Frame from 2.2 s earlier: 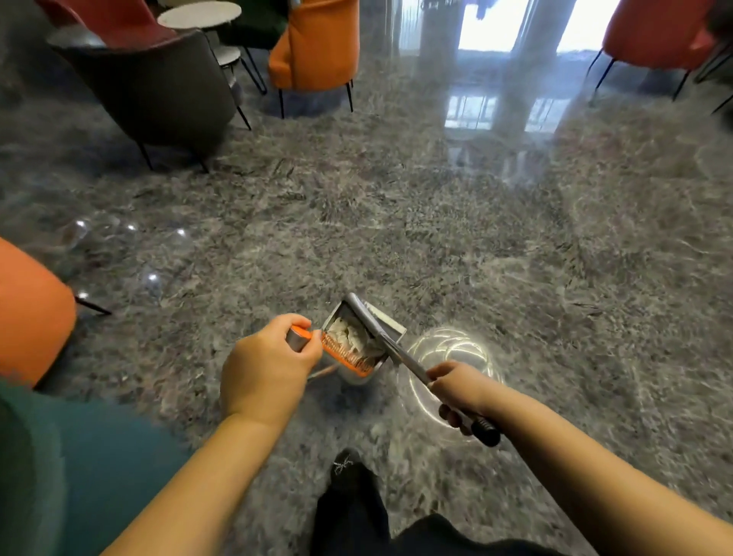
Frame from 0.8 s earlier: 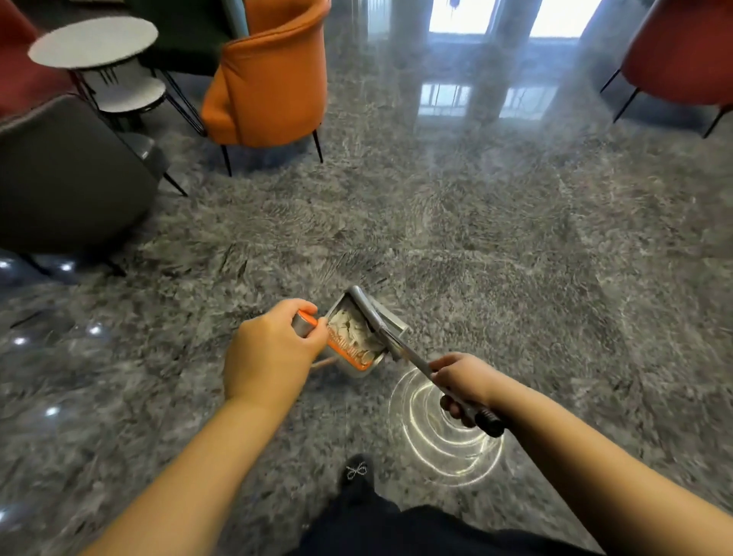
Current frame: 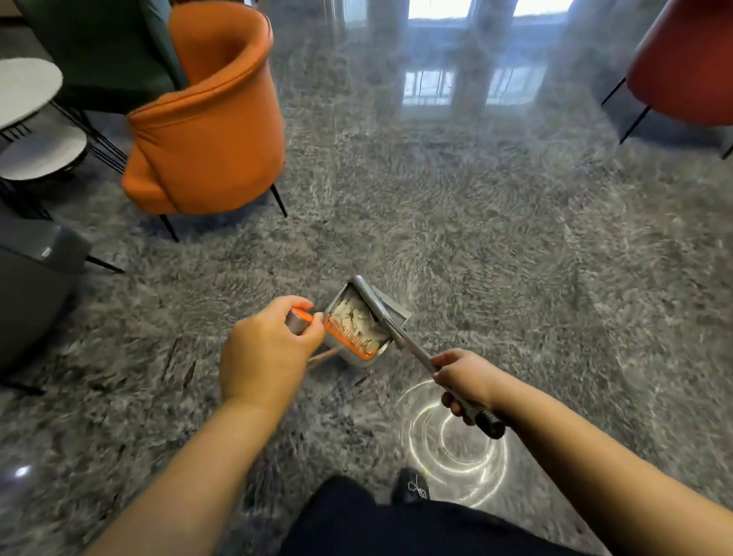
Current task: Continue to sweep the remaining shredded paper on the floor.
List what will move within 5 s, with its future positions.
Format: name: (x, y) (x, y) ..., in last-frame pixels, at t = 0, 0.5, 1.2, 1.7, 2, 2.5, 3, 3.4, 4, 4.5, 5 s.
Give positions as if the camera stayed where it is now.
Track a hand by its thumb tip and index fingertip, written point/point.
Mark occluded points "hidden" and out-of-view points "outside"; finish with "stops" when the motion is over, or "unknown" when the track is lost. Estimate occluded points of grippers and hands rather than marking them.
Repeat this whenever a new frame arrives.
gray and orange long-handled dustpan: (348, 343) (322, 161) (340, 27) outside outside outside outside outside outside outside outside
gray broom with metal handle: (400, 334) (364, 184) (367, 59) (349, 14) outside outside outside outside outside outside outside
pile of shredded paper: (359, 321) (331, 149) (345, 19) outside outside outside outside outside outside outside outside
left hand: (319, 316)/(307, 310) (306, 143)/(300, 139) (327, 18)/(323, 15) outside outside outside outside outside outside outside outside
right hand: (443, 378)/(428, 368) (391, 207)/(385, 210) (389, 72)/(383, 72) (367, 22)/(361, 24) outside outside outside outside outside outside outside

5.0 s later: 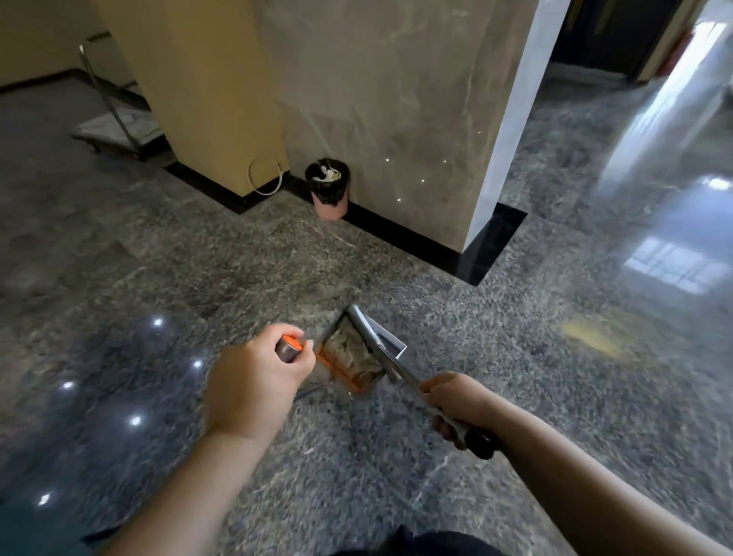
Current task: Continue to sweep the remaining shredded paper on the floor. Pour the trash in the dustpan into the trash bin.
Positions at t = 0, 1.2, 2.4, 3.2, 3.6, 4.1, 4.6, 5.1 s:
gray and orange long-handled dustpan: (340, 374) (324, 138) (325, 51) (356, 49) stops
gray broom with metal handle: (393, 362) (352, 152) (346, 78) (372, 75) (378, 72) (379, 75) stops
pile of shredded paper: (350, 352) (329, 131) (329, 47) (360, 46) (366, 47) (369, 49) stops
left hand: (310, 348)/(299, 341) (308, 124)/(302, 121) (315, 42)/(309, 38) (351, 44)/(349, 41) (360, 45)/(356, 43) (365, 36)/(360, 36) (367, 42)/(363, 41) (360, 36)/(355, 34)
right hand: (435, 396)/(419, 393) (374, 161)/(367, 164) (363, 85)/(358, 84) (387, 82)/(384, 84) (388, 80)/(387, 76) (391, 84)/(387, 83) stops

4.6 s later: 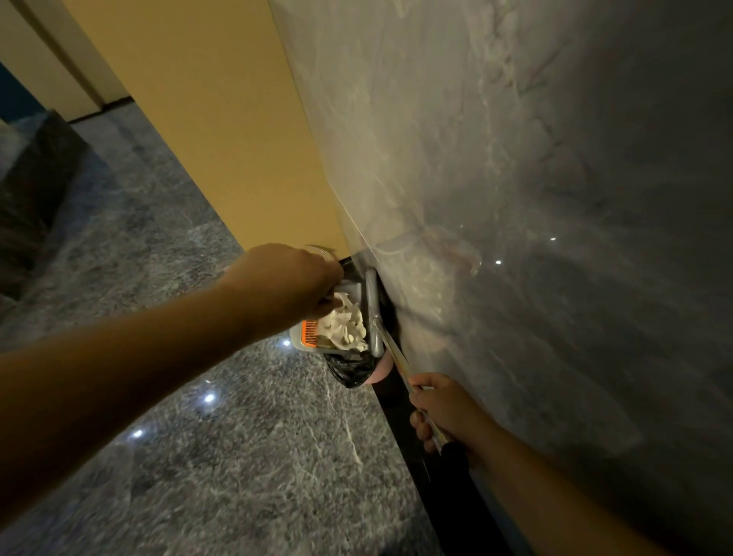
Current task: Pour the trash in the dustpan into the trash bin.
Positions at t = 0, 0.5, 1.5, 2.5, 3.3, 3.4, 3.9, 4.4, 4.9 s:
gray and orange long-handled dustpan: (312, 330) (307, 315) (293, 315) (287, 324) (278, 325) (279, 326) (281, 324) (286, 320) (279, 333)
gray broom with metal handle: (392, 349) (392, 344) (387, 340) (387, 343) (384, 341) (384, 340) (373, 334) (377, 339) (386, 350)
pile of shredded paper: (344, 324) (343, 321) (335, 324) (335, 330) (332, 330) (331, 329) (326, 327) (331, 326) (346, 336)
left hand: (338, 290)/(332, 274) (314, 271)/(310, 253) (290, 268)/(286, 246) (276, 251)/(268, 232) (269, 259)/(260, 243) (269, 256)/(259, 239) (278, 254)/(267, 237) (278, 255)/(269, 238) (251, 240)/(239, 221)
right hand: (414, 392)/(404, 385) (417, 388)/(407, 378) (403, 375)/(394, 368) (404, 378)/(399, 376) (402, 376)/(390, 369) (400, 374)/(389, 364) (387, 370)/(377, 357) (397, 383)/(388, 369) (406, 391)/(395, 384)

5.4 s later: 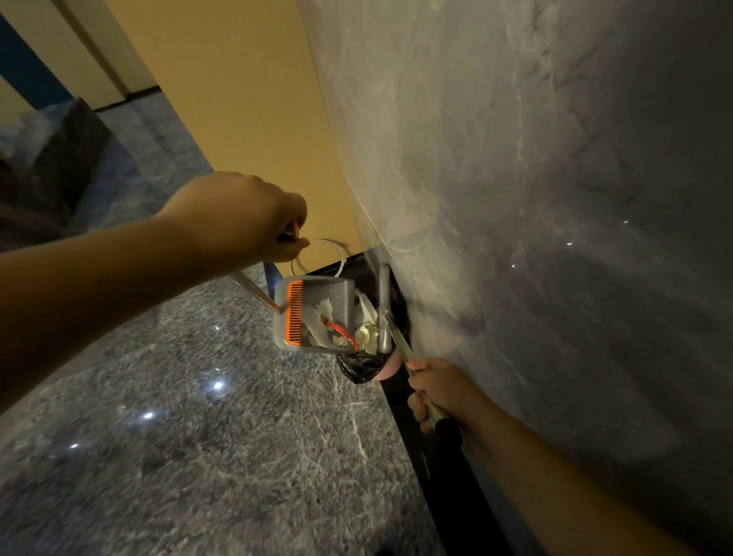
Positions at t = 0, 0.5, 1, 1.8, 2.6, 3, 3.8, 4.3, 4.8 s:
gray and orange long-handled dustpan: (299, 313) (317, 309) (314, 315) (317, 297) (307, 281) (290, 269) (186, 349) (114, 398) (127, 382)
gray broom with metal handle: (400, 339) (399, 341) (391, 336) (403, 342) (403, 337) (398, 338) (349, 358) (291, 378) (282, 367)
pile of shredded paper: (364, 335) (350, 316) (342, 324) (354, 315) (352, 328) stops
left hand: (307, 238)/(295, 222) (310, 234)/(296, 215) (319, 239)/(307, 220) (332, 244)/(321, 225) (294, 184)/(284, 159) (264, 172)/(251, 144) (112, 272)/(89, 262) (56, 328)/(35, 326) (89, 309)/(77, 304)
right hand: (412, 375)/(403, 361) (409, 375)/(402, 366) (403, 373)/(392, 357) (414, 375)/(403, 359) (417, 369)/(408, 355) (410, 369)/(400, 357) (370, 396)/(362, 381) (312, 418)/(303, 408) (292, 405)/(284, 392)

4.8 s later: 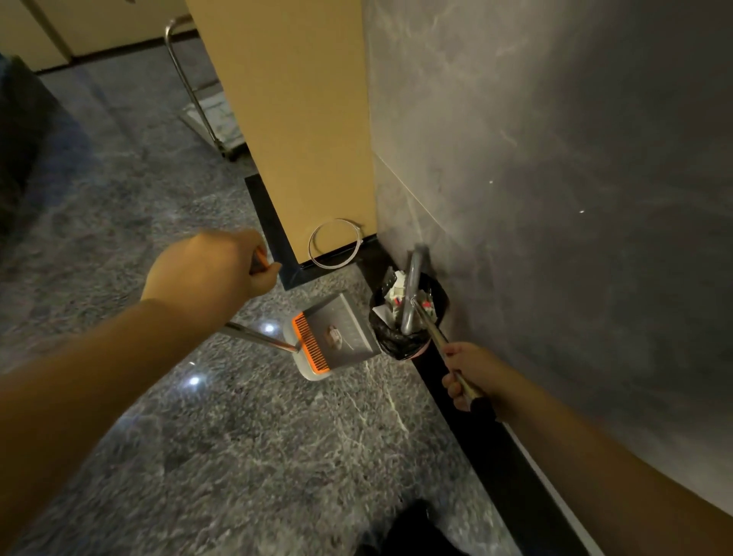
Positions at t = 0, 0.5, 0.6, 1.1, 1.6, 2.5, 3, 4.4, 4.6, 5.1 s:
gray and orange long-handled dustpan: (317, 340) (320, 322) (311, 319) (241, 299) (256, 247) (249, 210) (270, 189) (249, 239) (232, 245) (125, 318)
gray broom with metal handle: (431, 327) (408, 294) (402, 292) (373, 291) (362, 274) (327, 255) (335, 257) (342, 296) (331, 301) (251, 365)
left hand: (274, 262)/(254, 258) (278, 250)/(259, 248) (270, 246)/(252, 243) (212, 218)/(191, 215) (232, 184)/(212, 183) (249, 146)/(237, 147) (253, 127)/(242, 130) (244, 139)/(230, 136) (225, 149)/(209, 145) (110, 210)/(107, 204)
right hand: (451, 363)/(437, 351) (421, 306)/(415, 299) (415, 305)/(409, 298) (385, 309)/(380, 301) (375, 292)/(371, 288) (330, 282)/(327, 274) (340, 284)/(336, 276) (348, 327)/(344, 316) (337, 335)/(334, 322) (252, 407)/(250, 390)

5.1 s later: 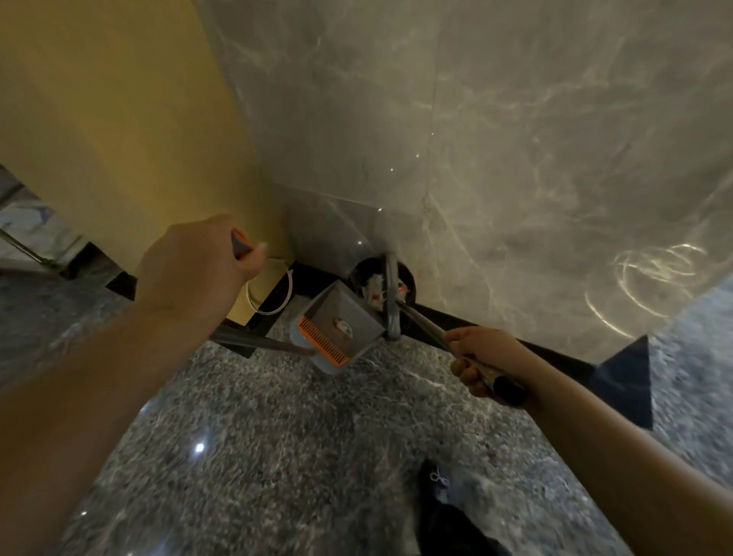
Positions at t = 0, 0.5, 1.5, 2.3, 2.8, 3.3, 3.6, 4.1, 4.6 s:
gray and orange long-handled dustpan: (329, 336) (313, 352) (342, 289) (331, 290) (330, 307) (309, 364) (305, 389) (342, 425) (447, 417)
gray broom with metal handle: (423, 323) (417, 337) (422, 298) (401, 315) (417, 308) (414, 346) (417, 347) (453, 385) (544, 405)
left hand: (268, 239)/(243, 245) (244, 259)/(217, 266) (272, 206)/(248, 217) (265, 212)/(242, 226) (260, 223)/(236, 234) (238, 273)/(210, 285) (222, 301)/(191, 314) (274, 330)/(247, 347) (399, 324)/(379, 335)
right hand: (453, 347)/(439, 338) (447, 365)/(434, 357) (452, 320)/(439, 313) (440, 335)/(423, 329) (453, 325)/(438, 320) (449, 373)/(433, 363) (450, 374)/(434, 365) (483, 412)/(466, 400) (572, 431)/(548, 417)

